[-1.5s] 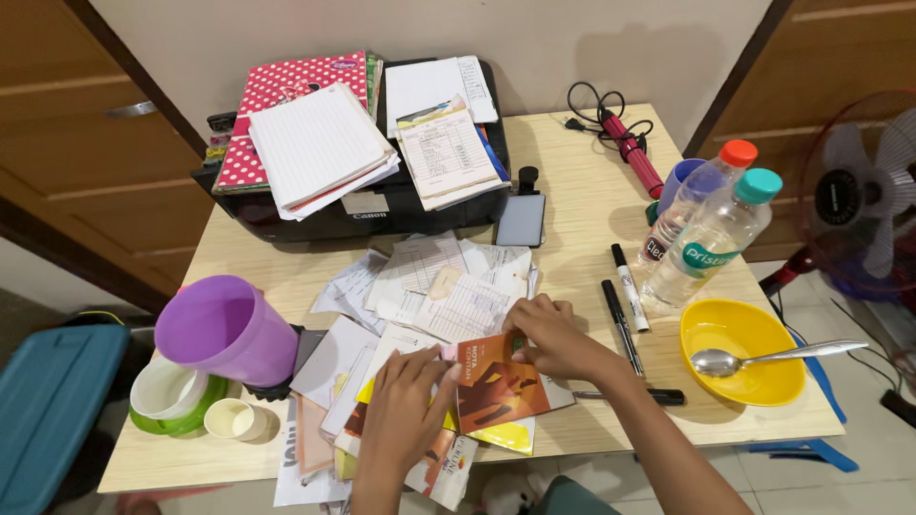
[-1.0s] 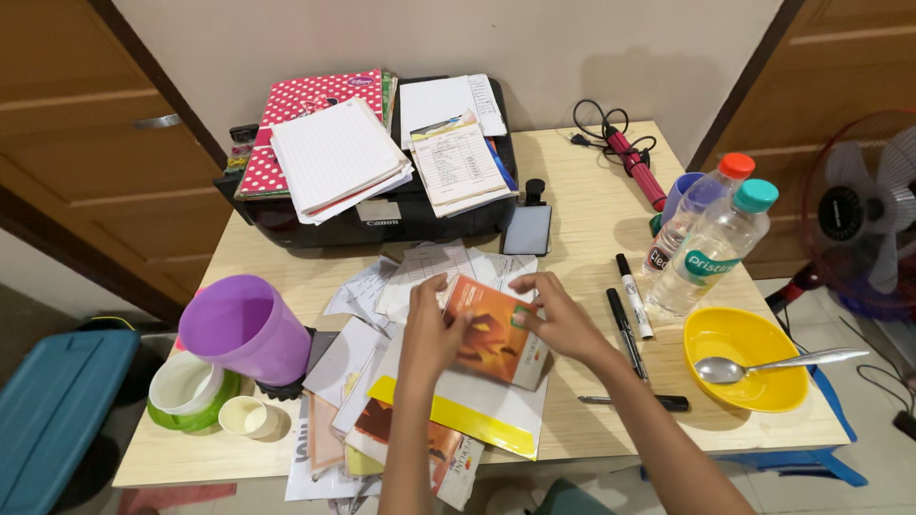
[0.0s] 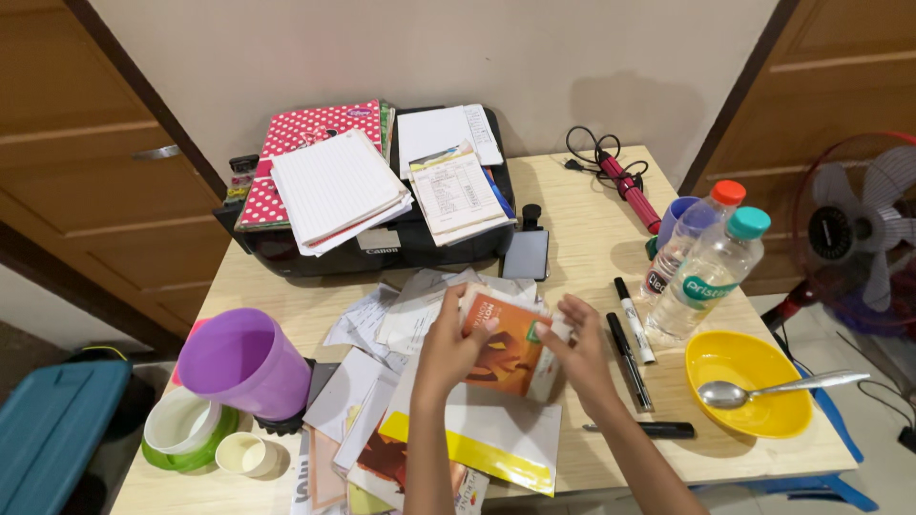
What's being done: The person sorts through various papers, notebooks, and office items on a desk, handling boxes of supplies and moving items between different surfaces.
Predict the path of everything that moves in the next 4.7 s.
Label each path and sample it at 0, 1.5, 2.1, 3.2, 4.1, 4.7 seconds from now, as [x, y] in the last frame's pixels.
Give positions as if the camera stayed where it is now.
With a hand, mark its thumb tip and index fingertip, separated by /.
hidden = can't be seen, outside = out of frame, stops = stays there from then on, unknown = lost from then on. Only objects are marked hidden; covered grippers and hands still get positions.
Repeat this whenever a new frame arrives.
orange receipt book with green label: [507, 345] [445, 186] [418, 183] stops
orange receipt book with red label: [389, 461] [389, 461] [389, 461] [389, 440] [411, 417] [438, 377]
white envelope with yellow strip: [484, 426] [484, 426] [441, 404] [381, 322] stops
left hand: [495, 319]/[475, 284] [446, 256]/[406, 240] [431, 352]/[406, 334] [396, 428]/[375, 364] [394, 360]/[395, 356] [442, 365]/[430, 346]
right hand: [541, 327]/[567, 297] [473, 170]/[489, 144] [499, 490]/[466, 384] [455, 421]/[455, 375] [479, 406]/[481, 374] [497, 352]/[510, 312]

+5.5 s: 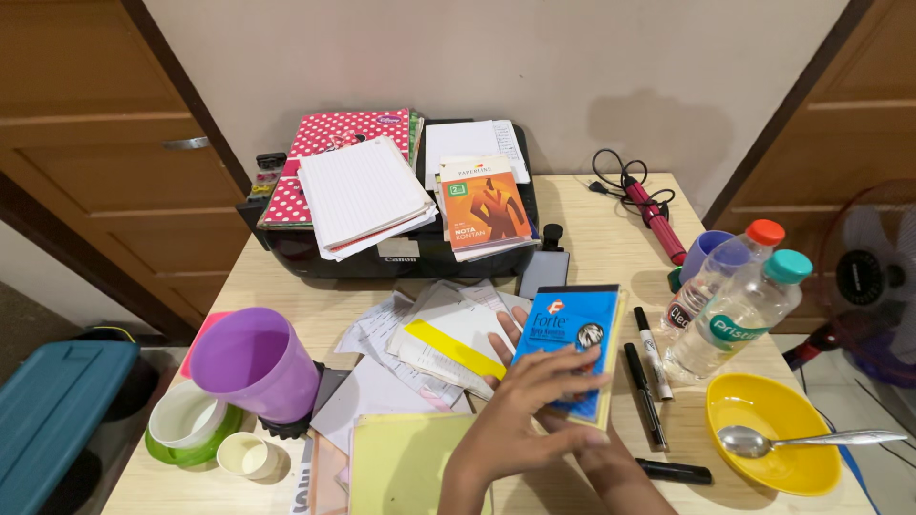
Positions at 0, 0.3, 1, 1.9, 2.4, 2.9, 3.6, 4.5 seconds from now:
orange receipt book with red label: hidden hidden [532, 360] [507, 227] [476, 199] [477, 189] stops
blue Forte receipt book: [567, 351] [559, 358] [472, 358] [501, 224] [512, 170] [518, 184] [518, 184] hidden
lavender receipt pad: hidden hidden hidden hidden hidden hidden [451, 438] [469, 347]
left hand: [593, 434]/[596, 371] [594, 400]/[525, 315] [465, 338]/[452, 312] [493, 281]/[459, 245] [495, 276]/[468, 247] [448, 400]/[449, 376] [464, 427]/[457, 386] [444, 330]/[450, 311]
right hand: [582, 332]/[519, 311] [574, 345]/[529, 333] [544, 337]/[548, 316] [528, 253]/[550, 207] [494, 216]/[499, 186] [478, 473]/[471, 379] [482, 412]/[492, 399] [509, 370]/[503, 358]

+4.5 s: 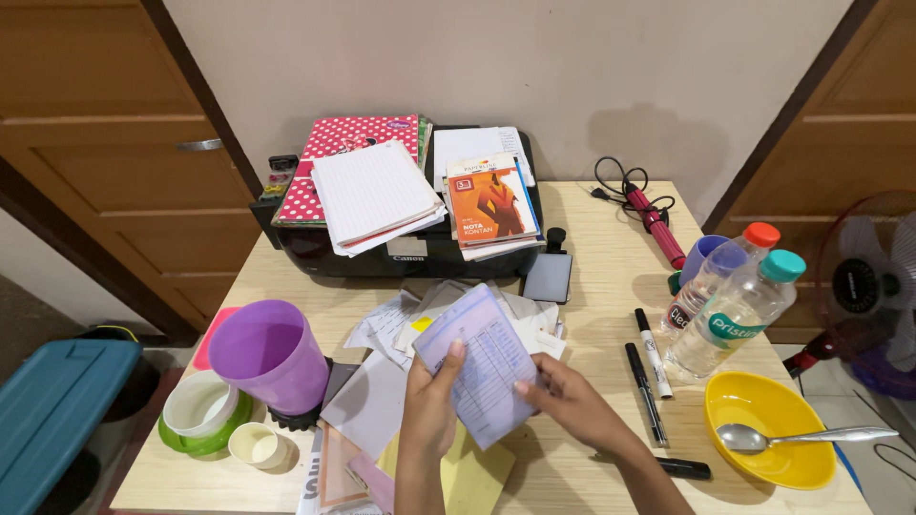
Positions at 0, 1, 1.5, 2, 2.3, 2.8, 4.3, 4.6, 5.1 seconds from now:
lavender receipt pad: [481, 363] [485, 198] stops
pale yellow paper sheet: [469, 475] [469, 475] [469, 475] [459, 477] [461, 461] [443, 404] [403, 466] [395, 402] [395, 402]
yellow Forte receipt book with white back: [369, 402] [369, 402] [369, 402] [369, 402] [369, 402] [386, 438] [330, 360] [364, 339] [499, 355]
small bundle of printed receipts: hidden hidden hidden hidden hidden hidden hidden [455, 367] [514, 391]
left hand: [455, 345]/[461, 326] [496, 356]/[491, 324] [479, 376]/[475, 354] [448, 419]/[444, 369] [435, 394]/[430, 364] [389, 418]/[358, 371] [301, 391]/[281, 373] [336, 377]/[326, 345] [473, 374]/[456, 341]
right hand: [519, 387]/[513, 375] [520, 247]/[545, 214] [517, 309]/[527, 275] [502, 483]/[488, 417] [502, 447]/[490, 414] [496, 387]/[490, 383] [444, 414]/[447, 396] [516, 351]/[518, 347] [567, 360]/[559, 334]

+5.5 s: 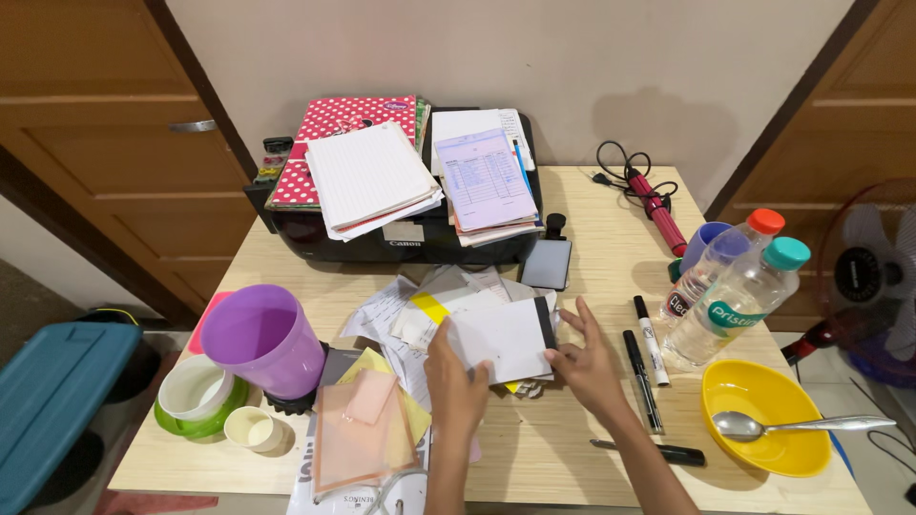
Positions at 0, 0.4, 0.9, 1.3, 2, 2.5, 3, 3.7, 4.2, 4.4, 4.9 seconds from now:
yellow Forte receipt book with white back: [501, 340] [511, 350] [528, 345] [528, 353] [537, 398] [556, 407] [517, 338] [514, 321] [513, 229] [503, 162] [486, 172]
small bundle of printed receipts: [507, 349] [501, 322] [516, 321] [517, 331] [526, 348] [517, 336] [508, 306] [509, 306] [492, 251] [484, 228] [487, 221]
left hand: [486, 366]/[445, 322] [496, 359]/[466, 322] [492, 335]/[497, 329] [481, 338]/[495, 332] [481, 338]/[488, 328] [470, 327]/[482, 329] [461, 327]/[480, 325] [493, 336]/[484, 327] [496, 280]/[478, 261] [491, 247]/[454, 219] [493, 243]/[444, 239]
right hand: [546, 354]/[580, 299] [561, 344]/[561, 312] [552, 345]/[572, 299] [573, 352]/[577, 312] [600, 353]/[586, 350] [589, 401]/[575, 358] [544, 333]/[550, 319] [537, 330]/[563, 316] [539, 261]/[540, 248] [532, 180]/[532, 163] [532, 170]/[534, 163]

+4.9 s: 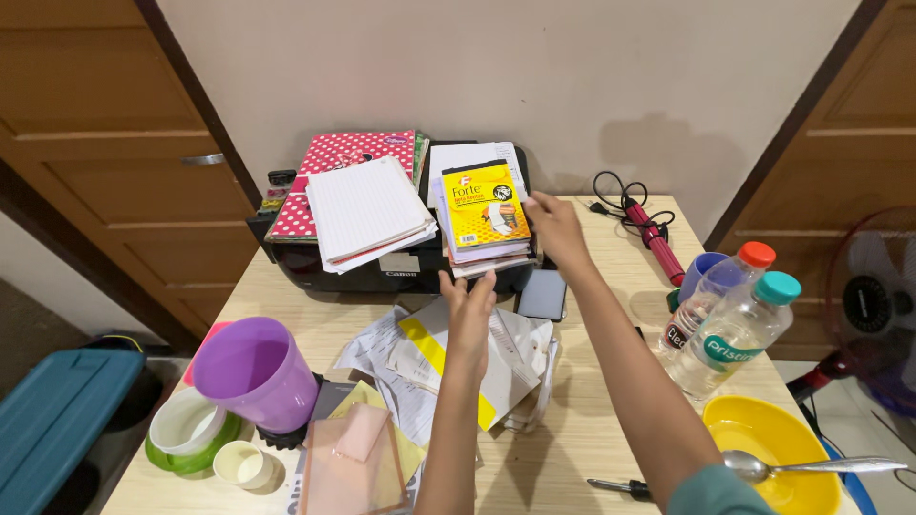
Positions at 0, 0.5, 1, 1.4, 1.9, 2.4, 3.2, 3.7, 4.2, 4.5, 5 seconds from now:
white envelope with yellow strip: [479, 365] [479, 365] [479, 365] [479, 365] [479, 365] [479, 365] [479, 365] [479, 365] [419, 347] [432, 350] [466, 329]
left hand: [488, 275]/[443, 270] [515, 316]/[493, 303] [456, 263]/[446, 259] [476, 269]/[441, 243] [478, 273]/[441, 246] [485, 278]/[451, 247] [486, 276]/[451, 248] [432, 327]/[424, 311] [395, 376]/[381, 360] [403, 385]/[386, 363] [428, 399]/[408, 369]
right hand: [528, 203]/[530, 196] [552, 301]/[573, 291] [528, 228]/[530, 237] [511, 231]/[522, 228] [515, 235]/[523, 232] [521, 231]/[529, 229] [520, 237]/[526, 225] [533, 273]/[543, 252] [427, 411]/[436, 347] [463, 400]/[465, 348] [519, 358]/[509, 336]

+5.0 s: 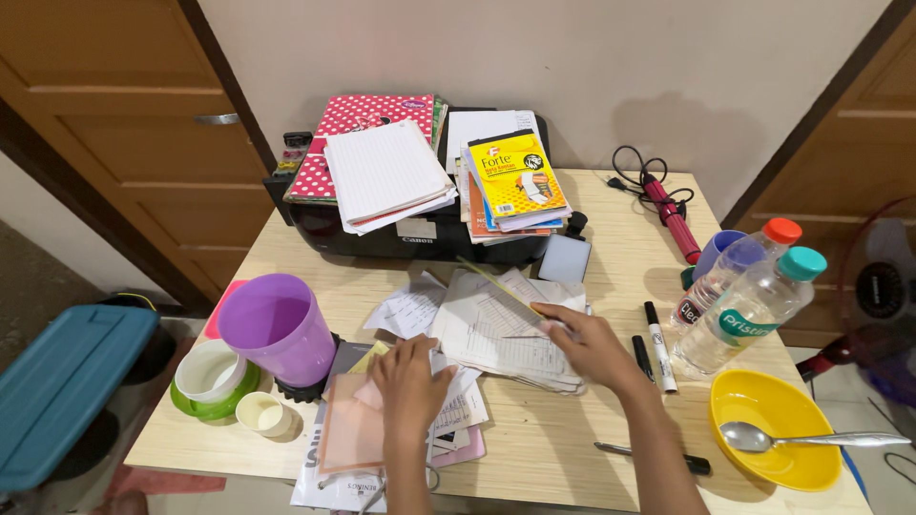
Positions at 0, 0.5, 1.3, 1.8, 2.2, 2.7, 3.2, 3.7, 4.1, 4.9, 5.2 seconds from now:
white envelope with yellow strip: [508, 298] [506, 320] [481, 347] stops
pale yellow paper sheet: [372, 356] [372, 356] [372, 356] [372, 356] [372, 356] [372, 356] [372, 356] [372, 356] [372, 356] [383, 402] [375, 405]
translucent pink plastic sleeve: [356, 421] [356, 421] [368, 414] [353, 415] [351, 427] [408, 381] [457, 364] [516, 343] [600, 264] [614, 273] [614, 273]
left hand: [454, 370]/[434, 341] [456, 361]/[447, 338] [349, 437]/[344, 375] [327, 420]/[319, 365] [331, 405]/[303, 359] [352, 403]/[337, 370] [405, 407]/[398, 374] [477, 394]/[476, 370] [534, 386]/[535, 356] [385, 410]/[358, 369] [374, 440]/[340, 381]
right hand: [546, 331]/[536, 310] [537, 358]/[529, 329] [403, 425]/[404, 388] [390, 414]/[395, 375] [388, 411]/[396, 379] [446, 349]/[445, 349] [523, 319]/[523, 319] [581, 326]/[588, 322] [638, 296]/[649, 294] [480, 352]/[471, 333] [413, 428]/[411, 372]

